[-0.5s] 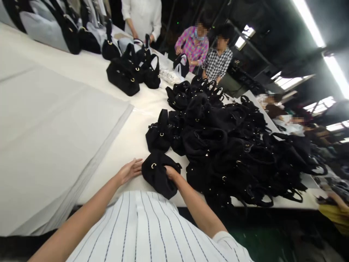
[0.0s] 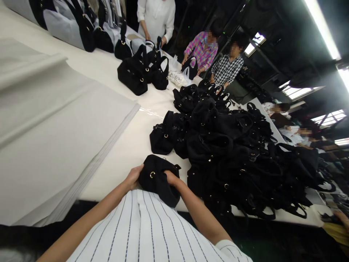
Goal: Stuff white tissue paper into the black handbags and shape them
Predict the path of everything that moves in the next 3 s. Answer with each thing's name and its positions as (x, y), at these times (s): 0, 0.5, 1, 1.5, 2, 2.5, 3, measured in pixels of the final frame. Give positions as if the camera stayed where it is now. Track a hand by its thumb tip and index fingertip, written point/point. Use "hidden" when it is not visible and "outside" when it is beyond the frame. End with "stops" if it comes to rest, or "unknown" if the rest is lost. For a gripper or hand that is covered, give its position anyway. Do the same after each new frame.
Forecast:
black handbag with gold rings: (159, 179) (155, 177) (154, 177) (154, 176) (155, 175) (159, 169) (159, 169)
left hand: (145, 165)/(148, 166) (143, 166)/(145, 167) (143, 168)/(144, 170) (140, 163)/(144, 167) (145, 160)/(142, 162) (116, 175)/(117, 177) (105, 179)/(106, 180)

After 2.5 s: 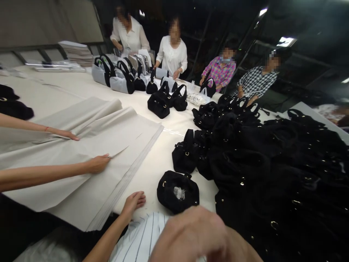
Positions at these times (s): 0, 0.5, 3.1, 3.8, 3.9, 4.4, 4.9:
white tissue paper sheet: hidden (93, 172) (115, 149) (112, 147) (118, 145) (122, 144) (135, 131)
left hand: (143, 191)/(144, 194) (134, 194)/(135, 196) (84, 146)/(80, 146) (116, 133)/(114, 134) (122, 137)/(119, 136) (143, 148)/(146, 144) (142, 138)/(149, 136)
right hand: outside (125, 183)/(136, 190) unknown

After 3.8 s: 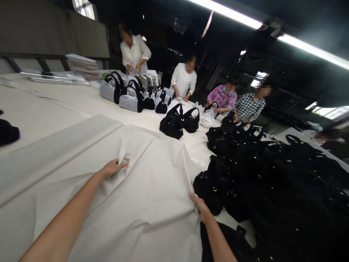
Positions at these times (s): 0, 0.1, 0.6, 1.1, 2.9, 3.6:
black handbag with gold rings: (229, 245) (229, 245) (229, 245) (229, 245) (229, 245) outside
white tissue paper sheet: (139, 193) (148, 191) (175, 204) (237, 211) hidden outside
left hand: (133, 165)/(126, 164) (140, 170)/(133, 166) (181, 195)/(178, 184) (204, 196)/(205, 188) outside (232, 260)/(223, 240)
right hand: (190, 194)/(189, 198) (182, 190)/(180, 192) (177, 184)/(172, 175) (233, 213)/(244, 188) unknown

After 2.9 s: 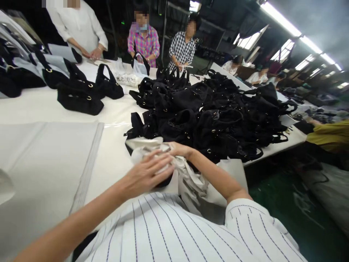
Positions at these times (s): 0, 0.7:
black handbag with gold rings: (162, 178) (150, 178)
white tissue paper sheet: (172, 171) (160, 169)
left hand: (161, 173)/(170, 169) (141, 173)/(137, 167)

